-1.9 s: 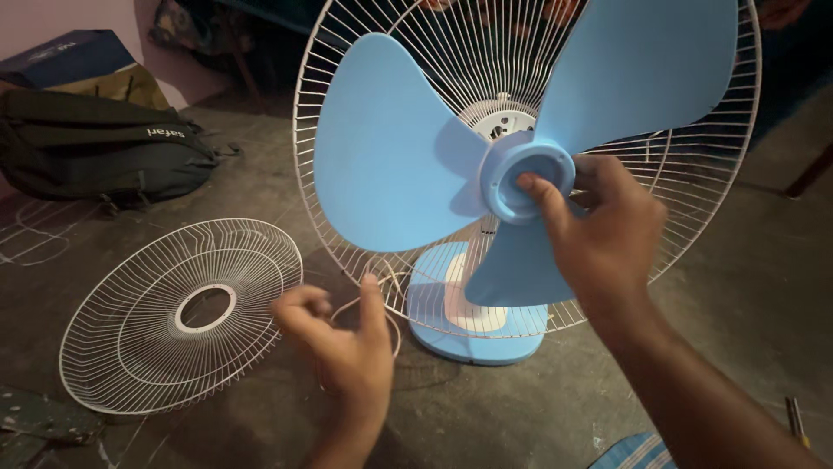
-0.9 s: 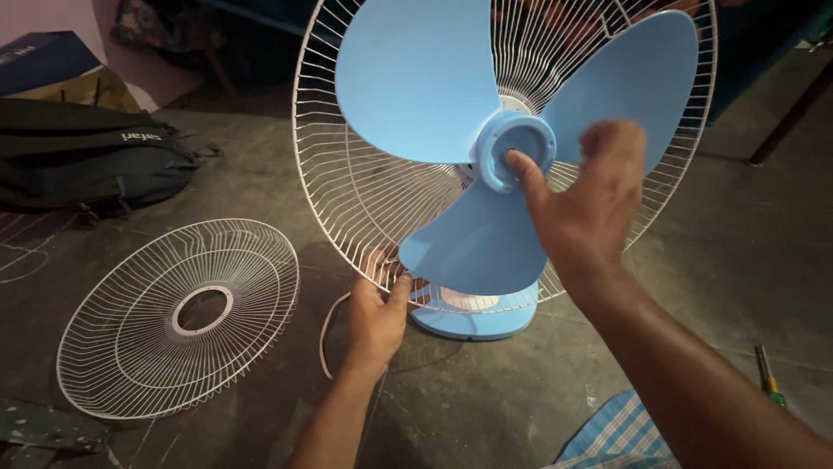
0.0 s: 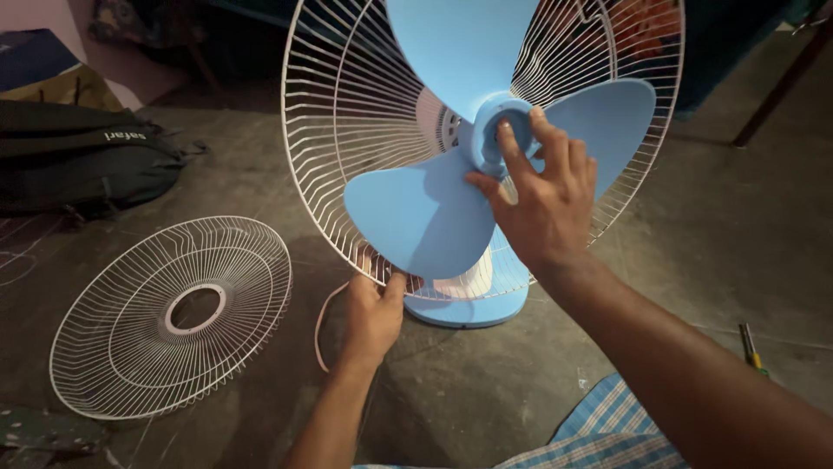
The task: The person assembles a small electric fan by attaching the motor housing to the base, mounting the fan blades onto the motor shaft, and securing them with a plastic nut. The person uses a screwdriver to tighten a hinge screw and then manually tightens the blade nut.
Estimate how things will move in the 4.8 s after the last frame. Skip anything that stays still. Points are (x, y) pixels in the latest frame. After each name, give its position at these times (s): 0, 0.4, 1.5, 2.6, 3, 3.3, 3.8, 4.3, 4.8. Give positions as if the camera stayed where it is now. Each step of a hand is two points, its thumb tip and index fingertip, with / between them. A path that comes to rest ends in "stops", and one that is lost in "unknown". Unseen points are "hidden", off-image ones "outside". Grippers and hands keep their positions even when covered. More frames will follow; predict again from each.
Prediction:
blue three-blade fan propeller: (505, 134) (502, 138) (543, 139) (543, 139) (542, 358) (526, 280) (499, 226) (504, 224) (513, 235)
table fan body with rear grille and blue base: (469, 159) (471, 164) (555, 187) (555, 187) (543, 275) (530, 223) (522, 202) (532, 201) (514, 212)
white plastic blade nut: hidden outside outside outside outside (787, 356) (635, 241) (675, 162) (595, 174)
left hand: (403, 267)/(396, 247) (406, 272)/(393, 246) (547, 350)/(468, 315) outside (601, 303)/(524, 288) (550, 277)/(478, 257) (522, 238)/(465, 229) (470, 234)/(459, 223) (412, 254)/(332, 281)
right hand: (471, 179)/(501, 124) (479, 216)/(511, 141) outside outside (722, 338)/(675, 322) (651, 279)/(623, 260) (619, 240)/(614, 221) (598, 175)/(670, 126) (534, 185)/(589, 138)

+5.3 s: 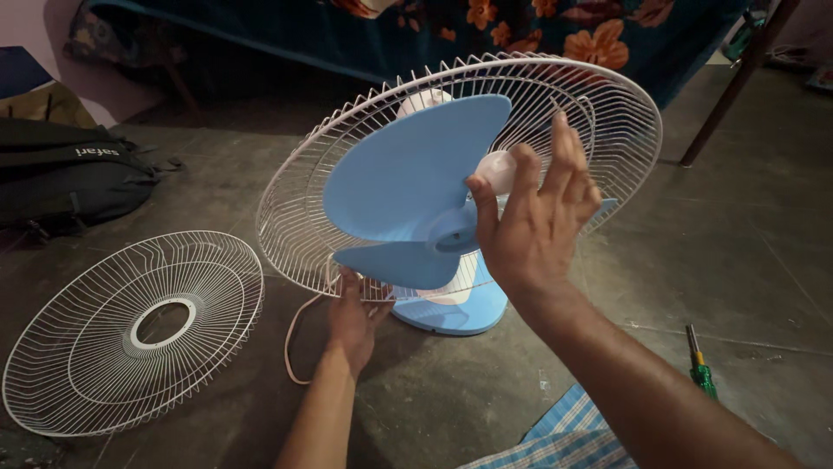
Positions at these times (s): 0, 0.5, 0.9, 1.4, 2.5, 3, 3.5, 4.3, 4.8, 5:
blue three-blade fan propeller: (454, 231) (460, 193) (464, 169) (471, 172) (464, 159) (402, 185) (372, 235) (403, 263) (405, 255) (405, 255)
table fan body with rear grille and blue base: (442, 212) (445, 203) (445, 187) (450, 184) (463, 175) (447, 196) (420, 222) (433, 233) (435, 229) (431, 227)
white plastic blade nut: (496, 172) (570, 184) (542, 299) hidden (389, 388) stops
left hand: (343, 269)/(368, 265) (335, 252)/(360, 268) (332, 232)/(353, 253) (336, 227)/(353, 252) (347, 245)/(382, 268) (400, 295)/(422, 300) (420, 324)/(441, 320) (483, 319)/(524, 318) (493, 311)/(549, 332) (476, 304)/(495, 340)
right hand: (470, 179)/(514, 147) (573, 195)/(591, 167) (518, 305)/(541, 295) (428, 281)/(456, 254) (464, 265)/(488, 239) (513, 255)/(529, 213) (504, 239)/(508, 215) (498, 211)/(484, 194) (504, 233)/(495, 183) (524, 224)/(524, 191)

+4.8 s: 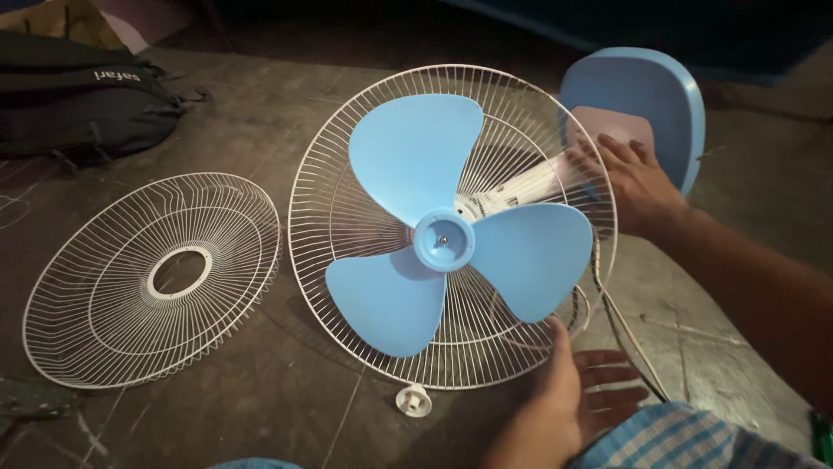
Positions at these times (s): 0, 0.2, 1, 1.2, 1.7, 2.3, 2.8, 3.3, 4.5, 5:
blue three-blade fan propeller: (444, 240) (444, 240) (455, 232) (451, 236) (450, 245) (465, 260) (455, 250) (475, 257) (489, 256) (488, 257)
table fan body with rear grille and blue base: (484, 208) (479, 205) (491, 207) (488, 207) (487, 212) (503, 223) (490, 210) (501, 212) stops
white plastic blade nut: (414, 401) (414, 401) (414, 401) (422, 431) (470, 427) (537, 318) (530, 282) (514, 282) (486, 277) (490, 279)
left hand: (549, 321)/(622, 359) (529, 316)/(549, 362) (322, 289)/(309, 276) (324, 298)/(311, 292) (322, 327)/(311, 322) (336, 317)/(286, 288) (322, 292)/(296, 281) (332, 326)/(317, 310) (453, 336)/(435, 298) (453, 339)/(441, 303)
right hand: (576, 217)/(574, 149) (606, 208)/(614, 163) outside/(396, 428) outside/(417, 438) (469, 453)/(471, 436) (525, 339)/(534, 305) (542, 297)/(530, 275) (519, 303)/(526, 273) (499, 304)/(482, 276) (501, 309)/(480, 282)

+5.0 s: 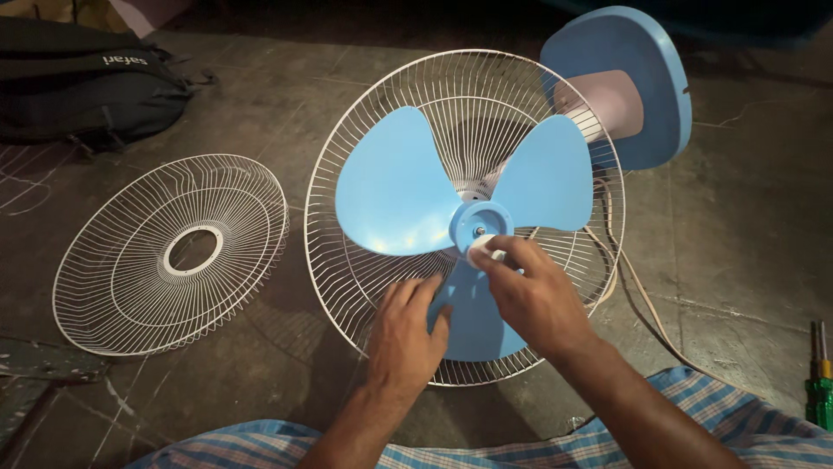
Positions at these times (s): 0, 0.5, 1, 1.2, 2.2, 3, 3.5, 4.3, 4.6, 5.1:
white plastic blade nut: (484, 251) (482, 269) (490, 246) (501, 243) (504, 272) (526, 276) (538, 271) (535, 262) (511, 261) (492, 246)
left hand: (446, 308)/(435, 274) (465, 276)/(469, 238) (479, 271)/(473, 238) (479, 265)/(470, 234) (477, 266)/(480, 259) (504, 279)/(511, 277) (496, 280)/(487, 260) (492, 298)/(489, 245) (495, 287)/(493, 247) (479, 275)/(472, 217)
right hand: (492, 279)/(471, 252) (479, 288)/(481, 257) (484, 262)/(489, 231) (495, 265)/(497, 230) (545, 279)/(514, 260) (565, 280)/(532, 262) (539, 289)/(546, 260) (529, 278)/(537, 249) (510, 277)/(514, 248) (496, 272)/(494, 237)

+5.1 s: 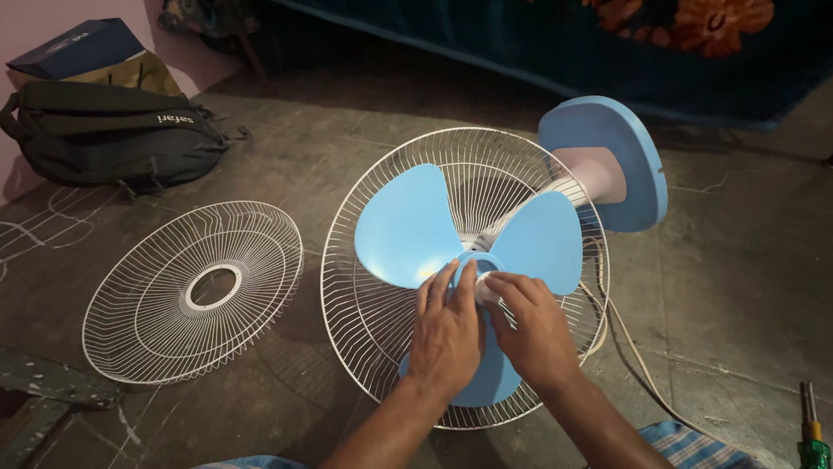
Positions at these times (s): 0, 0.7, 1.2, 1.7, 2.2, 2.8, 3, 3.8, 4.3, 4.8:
white plastic blade nut: (487, 287) (476, 276) (479, 273) (478, 274) (476, 268) hidden hidden hidden hidden hidden
left hand: (475, 311)/(469, 261) (470, 305)/(465, 264) (477, 302)/(476, 264) (484, 292)/(481, 278) (481, 283)/(477, 270) (487, 286)/(483, 274) (485, 289)/(482, 274) (491, 287)/(488, 276) (490, 285)/(486, 274) (491, 293)/(488, 276)
right hand: (490, 309)/(488, 278) (485, 302)/(474, 273) (485, 290)/(485, 277) (492, 282)/(494, 267) (513, 236)/(507, 223) (512, 345)/(503, 331) (468, 379)/(468, 350) (516, 356)/(528, 320) (485, 375)/(483, 346) (526, 341)/(544, 312)

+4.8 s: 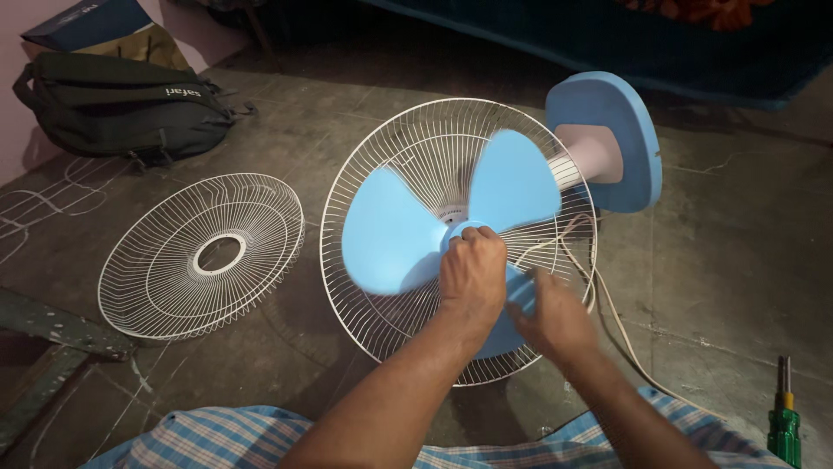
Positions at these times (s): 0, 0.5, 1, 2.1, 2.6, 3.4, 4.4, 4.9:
right hand: (513, 307)/(533, 281) (463, 358)/(455, 333) (491, 318)/(498, 287) (457, 351)/(456, 330) (521, 281)/(535, 245) (444, 365)/(437, 332) (463, 352)/(464, 329) (487, 337)/(490, 320)

